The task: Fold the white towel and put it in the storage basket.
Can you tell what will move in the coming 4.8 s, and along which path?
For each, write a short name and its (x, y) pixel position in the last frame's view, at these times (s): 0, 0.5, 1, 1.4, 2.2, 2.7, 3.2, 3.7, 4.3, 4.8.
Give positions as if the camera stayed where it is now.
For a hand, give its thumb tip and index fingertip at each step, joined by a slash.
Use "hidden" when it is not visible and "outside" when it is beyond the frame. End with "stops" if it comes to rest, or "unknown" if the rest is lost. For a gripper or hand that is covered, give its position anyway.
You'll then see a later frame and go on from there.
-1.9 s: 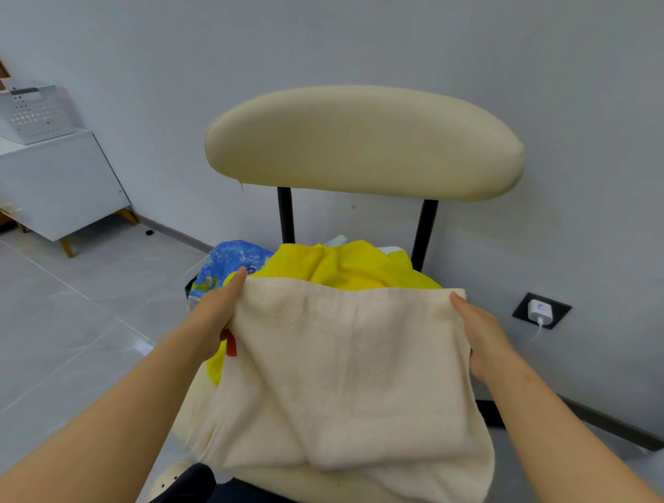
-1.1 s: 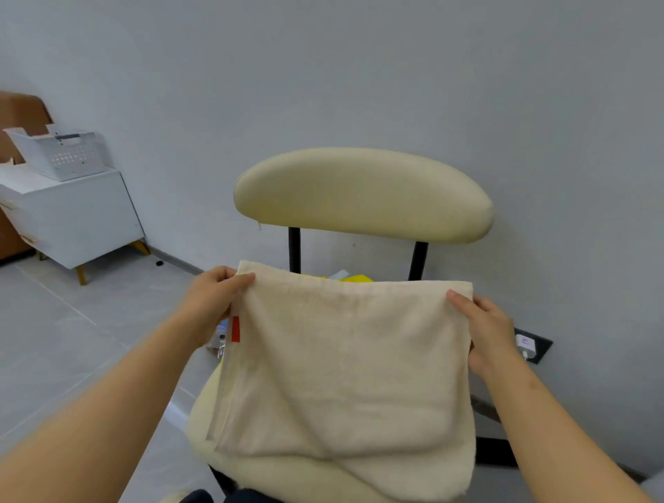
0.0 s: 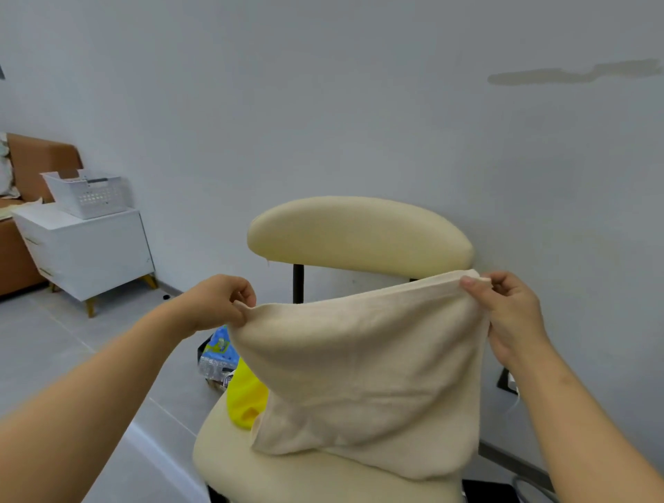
cream-white towel: (368, 379) (363, 373) (364, 375) (341, 386) (321, 399) (340, 377) (339, 393) (336, 401) stops
left hand: (239, 318)/(250, 312) (252, 302)/(240, 304) (239, 299)/(224, 280) (232, 270)/(227, 265) (234, 277)/(231, 275) (231, 290)/(232, 269) (264, 291)/(265, 295) (259, 398)/(241, 377) (246, 437)/(229, 428) (231, 469)/(220, 465)
right hand: (451, 278)/(475, 280) (468, 268)/(488, 279) (457, 267)/(502, 279) (450, 313)/(449, 290) (427, 344)/(436, 341) (460, 288)/(456, 278) (422, 309)/(422, 304) (418, 420)/(422, 405) (423, 483)/(442, 479) (434, 476)/(445, 488)

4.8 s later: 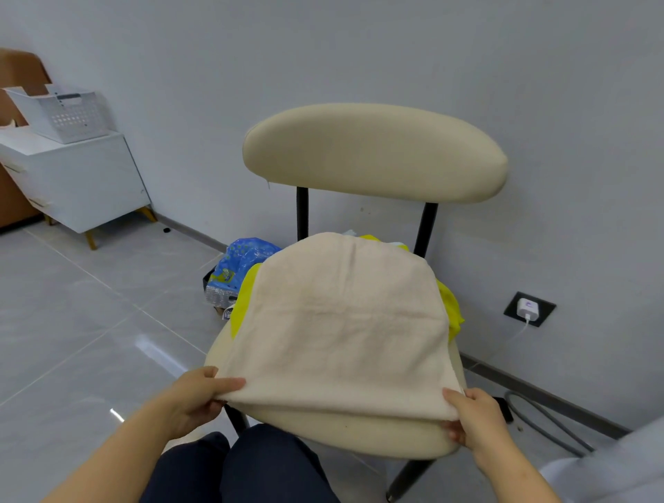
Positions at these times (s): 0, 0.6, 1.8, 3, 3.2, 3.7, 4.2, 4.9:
cream-white towel: (344, 330) (343, 313) (354, 296) (363, 291) (360, 298) (351, 297) (353, 297) (359, 305)
left hand: (242, 386)/(231, 383) (231, 352)/(239, 315) (245, 232)/(252, 240) (340, 231)/(339, 237) (337, 243)/(334, 247) (326, 233)/(332, 235) (336, 245)/(336, 243) (348, 253)/(354, 246)
right hand: (444, 393)/(455, 404) (453, 374)/(448, 349) (466, 260)/(461, 263) (443, 244)/(443, 244) (431, 259)/(432, 251) (429, 297)/(432, 304) (363, 320)/(357, 340) (376, 321)/(380, 319)

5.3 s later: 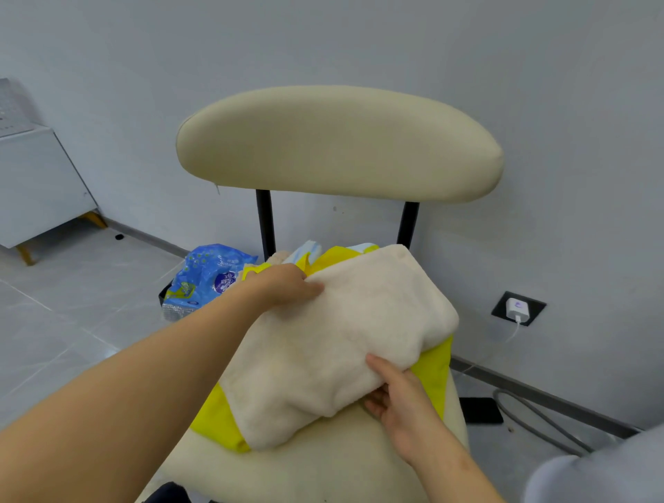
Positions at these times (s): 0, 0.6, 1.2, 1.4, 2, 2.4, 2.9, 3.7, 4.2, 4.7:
cream-white towel: (334, 340) (349, 318) (359, 371) (357, 394) (338, 410) (329, 390) (328, 428) (324, 446) (325, 430) (318, 413)
left hand: (321, 283)/(303, 290) (295, 234)/(311, 242) (252, 271)/(267, 251) (256, 289)/(275, 273) (291, 370)/(293, 346) (288, 358)/(270, 339) (283, 430)/(273, 412) (279, 419)/(246, 376) (280, 409)/(281, 381) (308, 394)/(293, 358)
right hand: (363, 357)/(364, 347) (428, 283)/(424, 259) (469, 266)/(463, 261) (470, 275)/(453, 270) (368, 380)/(382, 346) (362, 366)/(379, 348) (370, 428)/(363, 412) (364, 426)/(384, 404) (368, 408)/(378, 362) (332, 405)/(336, 363)

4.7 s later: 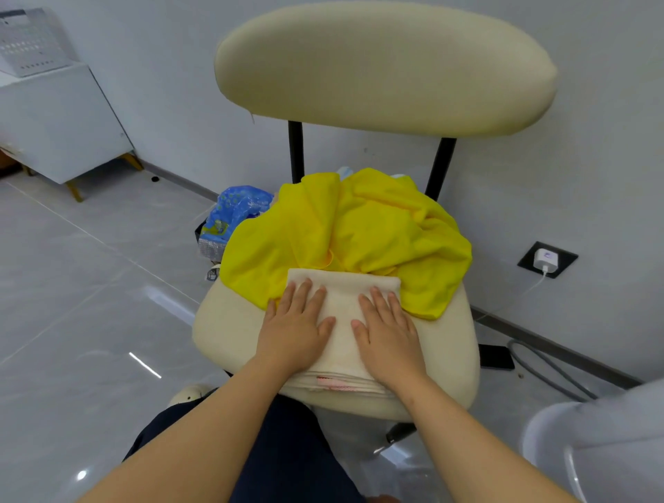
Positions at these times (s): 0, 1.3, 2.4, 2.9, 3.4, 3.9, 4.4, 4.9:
cream-white towel: (342, 327) (248, 242) outside outside outside outside outside outside
left hand: (334, 310)/(320, 282) (221, 242)/(217, 237) outside outside outside outside outside outside
right hand: (356, 317)/(360, 288) (295, 248)/(306, 237) outside outside outside outside outside (9, 36)/(20, 39)

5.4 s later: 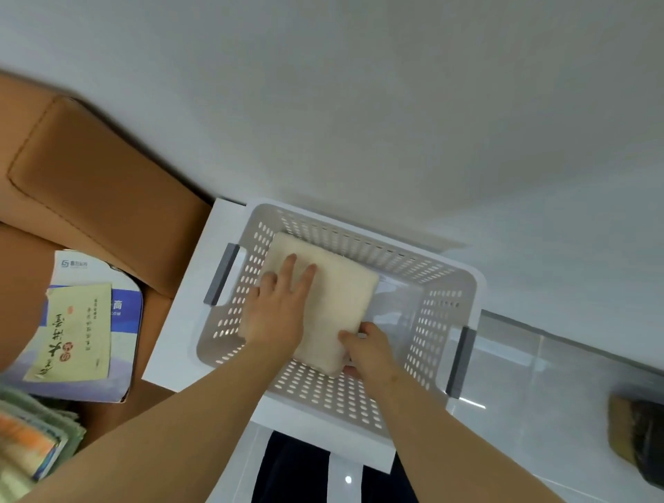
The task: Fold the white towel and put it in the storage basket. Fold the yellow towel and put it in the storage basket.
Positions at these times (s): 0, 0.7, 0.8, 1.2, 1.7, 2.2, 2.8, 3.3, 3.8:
cream-white towel: (316, 301) (313, 350) (313, 350) (313, 350) hidden hidden hidden hidden hidden
left hand: (293, 306)/(308, 255) (368, 286)/(369, 272) (418, 298)/(424, 284) unknown
right hand: (340, 333)/(345, 327) (415, 310)/(415, 303) (483, 342)/(483, 330) unknown

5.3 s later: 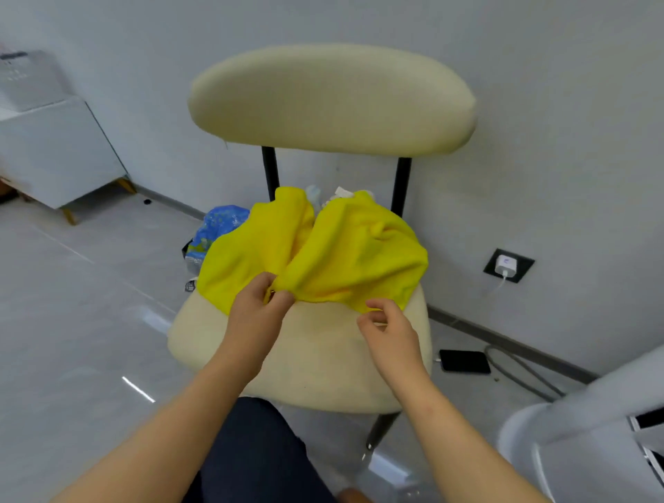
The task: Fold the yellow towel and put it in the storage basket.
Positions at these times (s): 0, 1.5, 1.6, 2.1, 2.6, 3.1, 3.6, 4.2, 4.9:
yellow towel with a white tag: (355, 254) (336, 298) (338, 307) (341, 321) (327, 348) (327, 358) (329, 366) (328, 366) (337, 385)
left hand: (291, 289)/(288, 295) (270, 324)/(244, 296) (267, 308)/(240, 283) (283, 345)/(297, 329) (304, 306)/(298, 272) (321, 269)/(325, 275) (342, 287)/(331, 266) (340, 302)/(363, 284) (366, 313)/(369, 287)
right hand: (362, 314)/(363, 299) (338, 385)/(345, 382) (343, 381)/(351, 389) (353, 357)/(353, 351) (363, 338)/(406, 308) (383, 317)/(391, 317) (377, 304)/(371, 295) (379, 292)/(370, 286) (410, 294)/(407, 290)

